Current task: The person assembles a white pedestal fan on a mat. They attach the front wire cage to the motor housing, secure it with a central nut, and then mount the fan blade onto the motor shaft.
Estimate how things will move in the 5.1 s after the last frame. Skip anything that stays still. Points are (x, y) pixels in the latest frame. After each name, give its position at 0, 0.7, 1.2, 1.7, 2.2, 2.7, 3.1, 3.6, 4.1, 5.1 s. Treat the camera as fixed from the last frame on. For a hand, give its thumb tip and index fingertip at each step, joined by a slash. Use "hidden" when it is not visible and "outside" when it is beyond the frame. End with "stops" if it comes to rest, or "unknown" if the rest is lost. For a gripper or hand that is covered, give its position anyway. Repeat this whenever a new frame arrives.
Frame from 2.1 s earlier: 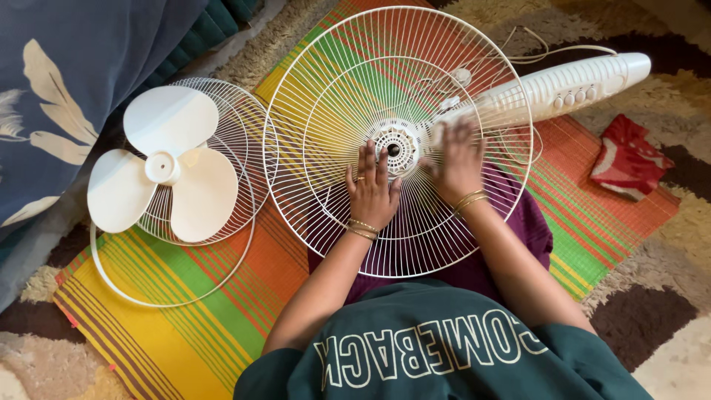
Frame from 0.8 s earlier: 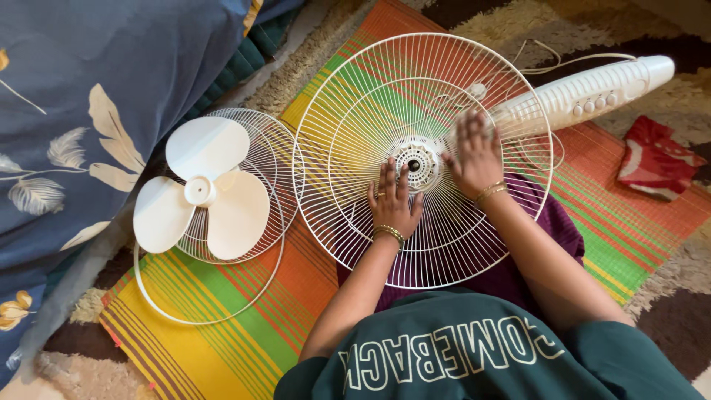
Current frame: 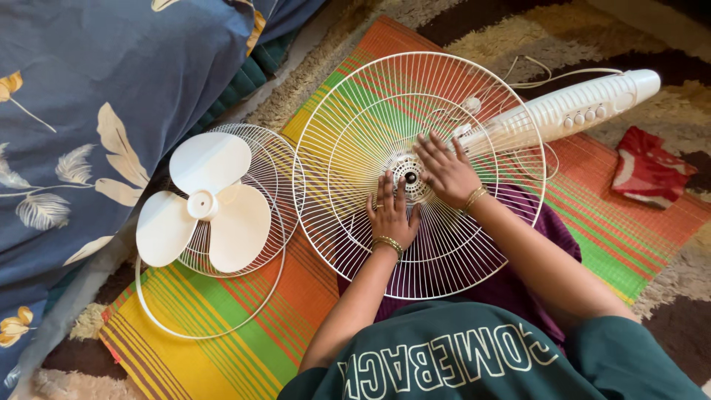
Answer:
white pedestal fan with wire cage: (413, 177) (413, 175) (417, 177) (421, 179) (422, 179) (421, 176) (418, 174) (419, 163) stops
small white wiping cloth: hidden hidden hidden (444, 110) (421, 124) (409, 150) (410, 151) (418, 133) (402, 142) (393, 146)
left hand: (418, 203)/(399, 176) (417, 204)/(400, 176) (421, 203)/(406, 175) (422, 207)/(407, 178) (423, 208)/(408, 178) (424, 207)/(408, 176) (413, 161)/(411, 150) (408, 138)/(410, 138) (393, 153)/(394, 151) (386, 161)/(387, 151)
right hand: (422, 168)/(419, 141) (415, 160)/(415, 128) (419, 129)/(435, 95) (442, 123)/(441, 121) (426, 141)/(416, 134) (425, 166)/(416, 124) (424, 166)/(430, 118) (404, 180)/(416, 139) (407, 180)/(420, 142) (402, 187)/(407, 157)

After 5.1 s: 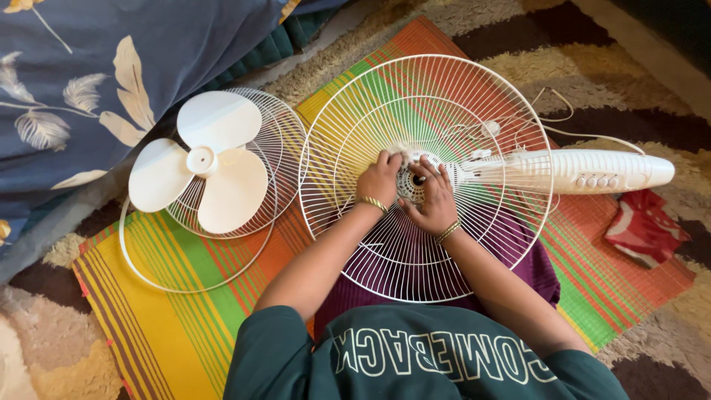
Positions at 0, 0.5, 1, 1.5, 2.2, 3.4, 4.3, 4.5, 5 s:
small white wiping cloth: (400, 154) (383, 142) (391, 173) (357, 169) (396, 224) (416, 212) (429, 210) (428, 220) (439, 206)
left hand: (390, 167)/(392, 157) (375, 152)/(377, 143) (393, 190)/(391, 178) (351, 177)/(348, 168) (394, 231)/(390, 225) (410, 223)/(411, 215) (420, 225)/(415, 200) (412, 222)/(401, 184) (413, 224)/(402, 187)
right hand: (400, 198)/(412, 169) (401, 199)/(413, 168) (402, 195)/(422, 162) (403, 195)/(424, 160) (406, 193)/(428, 159) (429, 182)/(422, 165) (437, 212)/(434, 205) (440, 223)/(433, 217) (444, 208)/(439, 208)

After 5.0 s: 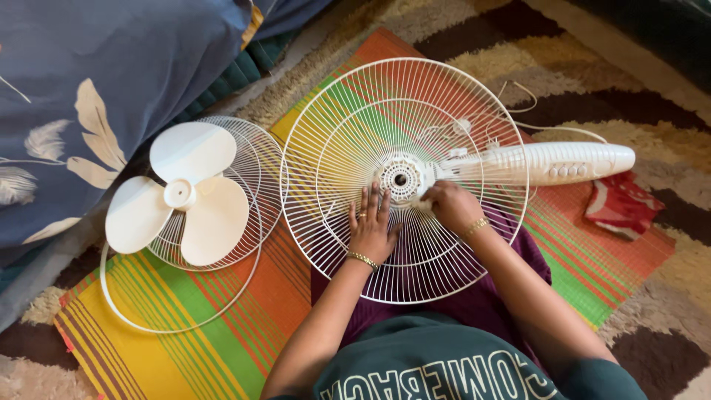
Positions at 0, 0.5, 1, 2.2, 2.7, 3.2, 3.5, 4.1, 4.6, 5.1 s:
white three-blade fan propeller: (179, 193) (179, 193) (179, 193) (179, 193) (182, 186) (198, 188) (201, 180) (397, 172) (405, 175) (416, 178)
white pedestal fan with wire cage: (402, 179) (399, 180) (399, 179) (414, 170) (417, 168) (420, 167) (424, 164) (413, 174) stops
small white wiping cloth: (424, 202) (446, 216) hidden hidden hidden hidden hidden hidden hidden hidden
left hand: (401, 223)/(386, 189) (398, 223)/(382, 190) (397, 222)/(382, 189) (332, 197)/(321, 179) (245, 232)/(260, 231) (246, 243)/(236, 241) (244, 269)/(233, 256) (326, 248)/(326, 233) (329, 240)/(330, 230) (338, 239)/(341, 231)
right hand: (430, 204)/(425, 204) (446, 212)/(453, 207) (413, 193)/(426, 161) (424, 192)/(417, 168) (423, 196)/(422, 168) (428, 196)/(426, 166) (429, 195)/(427, 164) (400, 210)/(403, 184) (483, 160)/(465, 153) (515, 181)/(513, 170)

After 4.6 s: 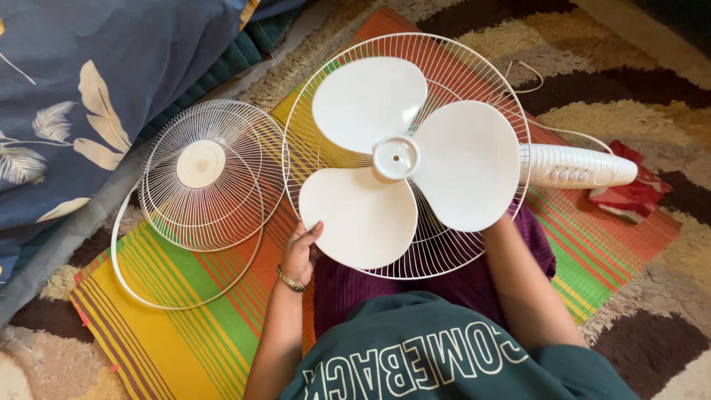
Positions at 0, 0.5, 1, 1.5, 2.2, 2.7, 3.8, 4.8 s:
white three-blade fan propeller: (396, 158) (405, 160) (409, 159) (409, 154) (407, 154) (403, 155) (394, 150) (401, 115)
white pedestal fan with wire cage: (409, 158) (409, 158) (409, 158) (409, 158) (409, 158) (409, 158) (402, 155) (417, 127)
left hand: (320, 225)/(322, 215) (329, 223)/(333, 215) (334, 219)/(332, 216) (334, 215)/(331, 209) (335, 212)/(327, 206) (332, 210)/(312, 199) (408, 205)/(389, 145) (386, 126)/(383, 112)
right hand: (477, 142)/(460, 136) (511, 164)/(510, 153) (515, 164)/(516, 150) (513, 157)/(515, 144) (498, 154)/(514, 164) (492, 153)/(514, 142) (395, 167)/(411, 136) (400, 129)/(407, 87)

